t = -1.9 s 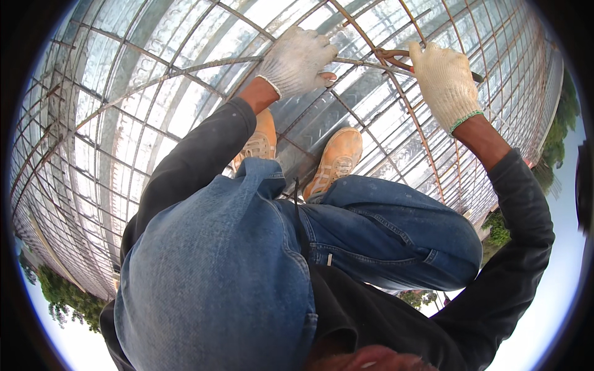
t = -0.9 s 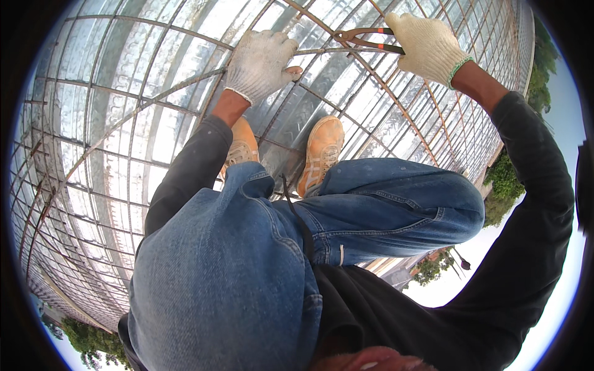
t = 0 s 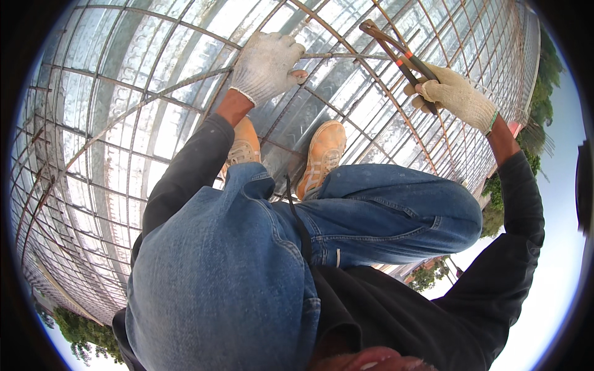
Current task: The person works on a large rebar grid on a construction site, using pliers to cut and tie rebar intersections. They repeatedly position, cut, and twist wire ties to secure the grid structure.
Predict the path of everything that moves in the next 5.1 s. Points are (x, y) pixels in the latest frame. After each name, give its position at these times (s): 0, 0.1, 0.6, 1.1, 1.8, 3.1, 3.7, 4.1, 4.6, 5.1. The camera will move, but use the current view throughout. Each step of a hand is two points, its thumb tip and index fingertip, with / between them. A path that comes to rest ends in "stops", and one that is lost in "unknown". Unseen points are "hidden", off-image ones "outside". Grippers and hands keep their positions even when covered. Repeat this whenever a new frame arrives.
pliers with black and orange handles: (403, 58) (392, 76) (380, 75) (376, 76) (368, 50) (387, 38) (371, 50) (361, 58) (356, 64) (354, 54)
left hand: (302, 73)/(295, 51) (302, 72)/(296, 51) (305, 72)/(300, 48) (304, 74)/(298, 51) (352, 90)/(358, 27) (390, 73)/(384, 53) (327, 59)/(325, 44) (319, 59)/(326, 55) stops
right hand: (422, 86)/(409, 73) (412, 100)/(401, 93) (405, 96)/(392, 76) (402, 97)/(402, 93) (376, 74)/(389, 74) (407, 42)/(410, 29) (419, 65)/(420, 63) (403, 80)/(408, 73) (386, 95)/(386, 87) (387, 68)/(385, 55)

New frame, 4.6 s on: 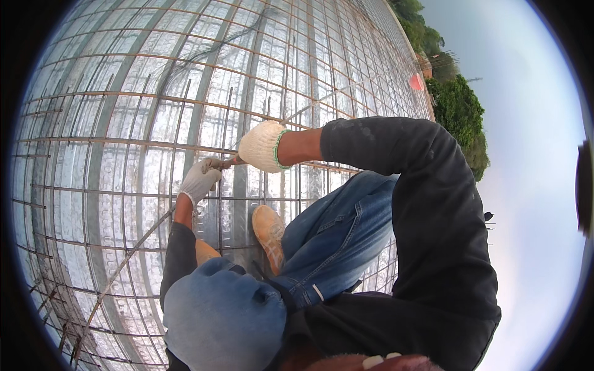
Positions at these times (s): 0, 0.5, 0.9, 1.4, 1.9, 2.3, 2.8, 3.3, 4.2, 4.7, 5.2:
pliers with black and orange handles: (238, 160) (229, 156) (241, 148) (242, 149) (243, 152) (249, 150) (242, 139) (260, 143) (253, 154) (250, 192) (237, 208)
left hand: (217, 173)/(223, 168) (219, 173)/(222, 166) (224, 171)/(225, 162) (224, 174)/(224, 166) (255, 168)/(238, 140) (261, 151)/(251, 139) (259, 147)/(243, 136) (265, 143)/(251, 125) (253, 167)/(243, 135) (211, 204)/(203, 199) (212, 209)/(210, 209)
right hand: (270, 162)/(266, 157) (254, 146)/(246, 140) (263, 141)/(254, 130) (265, 144)/(271, 138) (264, 156)/(272, 153) (267, 150)/(268, 139) (254, 128)/(252, 122) (277, 146)/(282, 137) (275, 156)/(290, 150) (277, 207)/(275, 211) (263, 223)/(247, 210)

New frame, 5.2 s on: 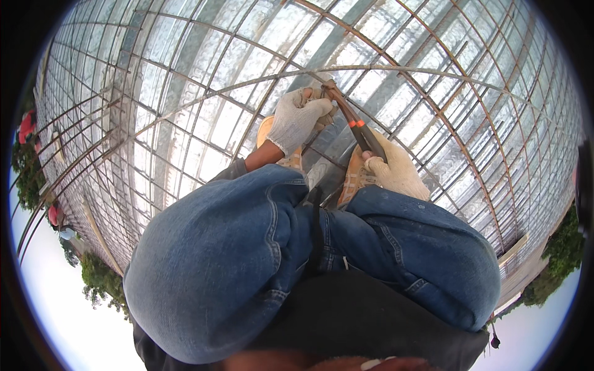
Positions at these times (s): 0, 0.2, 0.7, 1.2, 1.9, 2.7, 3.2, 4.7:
pliers with black and orange handles: (356, 123) (368, 119) (430, 101) stops
left hand: (330, 103)/(328, 101) (323, 94)/(317, 84) (271, 43)/(270, 32) (287, 54)/(286, 46) (281, 51)/(280, 42) (263, 110)/(262, 102) (276, 102)/(277, 96) (131, 123)/(125, 127)
right hand: (370, 160)/(366, 132) (388, 159)/(381, 129) (424, 258)/(436, 247) (342, 342)/(346, 334) (439, 316)/(438, 317) (431, 165)/(434, 157) (468, 162)/(466, 155) (371, 125)/(362, 111)

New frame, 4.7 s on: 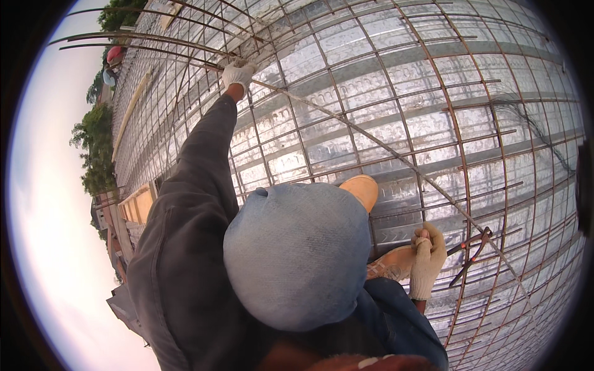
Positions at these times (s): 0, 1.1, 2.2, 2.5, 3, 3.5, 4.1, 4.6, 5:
left hand: (256, 65)/(248, 63) (392, 200)/(407, 195) (399, 191)/(399, 187) (393, 186)/(400, 184) (391, 179)/(395, 170) (254, 72)/(244, 63) (347, 119)/(369, 132) (414, 183)/(421, 188) (413, 189)/(421, 191)
right hand: (424, 239)/(425, 225) (415, 213)/(425, 203) (409, 216)/(425, 202) (403, 211)/(420, 196) (413, 212)/(425, 197) (421, 221)/(431, 202) (414, 219)/(425, 200) (404, 212)/(404, 202) (407, 214)/(408, 203)

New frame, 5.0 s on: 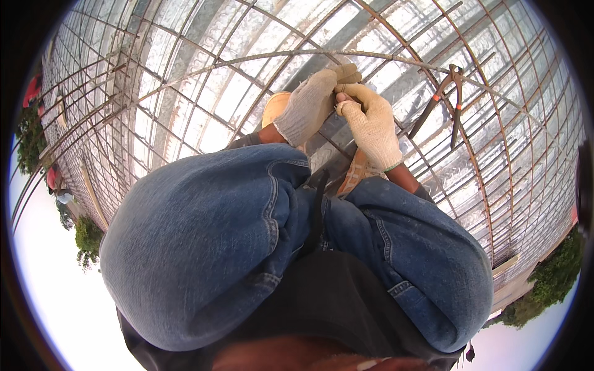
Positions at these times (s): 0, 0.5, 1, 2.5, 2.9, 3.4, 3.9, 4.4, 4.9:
short thin tie wire: hidden hidden (337, 102) (361, 92) (352, 76) (346, 96) (342, 97) (347, 97) (350, 94)
left hand: (328, 76)/(346, 71) (350, 92)/(358, 86) (329, 102)/(343, 95) (280, 64)/(337, 51) (344, 83)/(348, 77) (341, 86)/(350, 84) (337, 83)/(346, 86) (344, 88)/(351, 90) (349, 88)/(346, 91)
right hand: (342, 103)/(337, 91) (347, 106)/(344, 101) (347, 112)/(333, 118) (366, 99)/(346, 107) (361, 91)/(349, 90) (346, 103)/(339, 109) (352, 100)/(334, 103) (353, 101)/(340, 101) (350, 105)/(345, 101)

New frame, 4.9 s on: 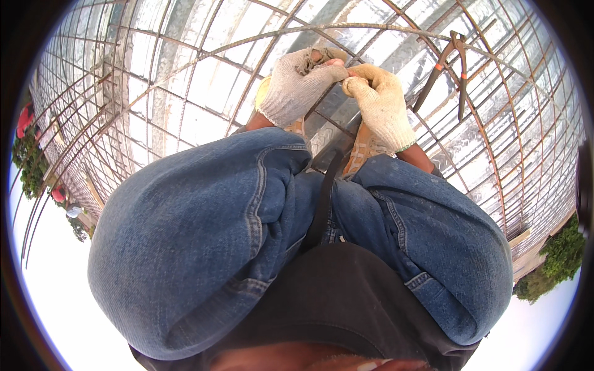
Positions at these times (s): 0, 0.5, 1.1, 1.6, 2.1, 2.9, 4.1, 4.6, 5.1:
short thin tie wire: (346, 70) (335, 69) (333, 71) (335, 64) (341, 18) (324, 28) (321, 32) stops
left hand: (343, 63)/(342, 67) (326, 53)/(327, 52) (327, 58)/(330, 57) (319, 51)/(323, 47) (308, 52)/(314, 50) (301, 47)/(301, 43) (300, 43)/(314, 40) (305, 42)/(312, 40) (310, 41)/(315, 41)
right hand: (347, 81)/(342, 78) (348, 80)/(342, 71) (346, 88)/(343, 71) (353, 74)/(345, 62) (353, 13)/(358, 14) (333, 21)/(327, 20) (329, 22)/(319, 16) (331, 29)/(315, 13) (334, 38)/(313, 16)

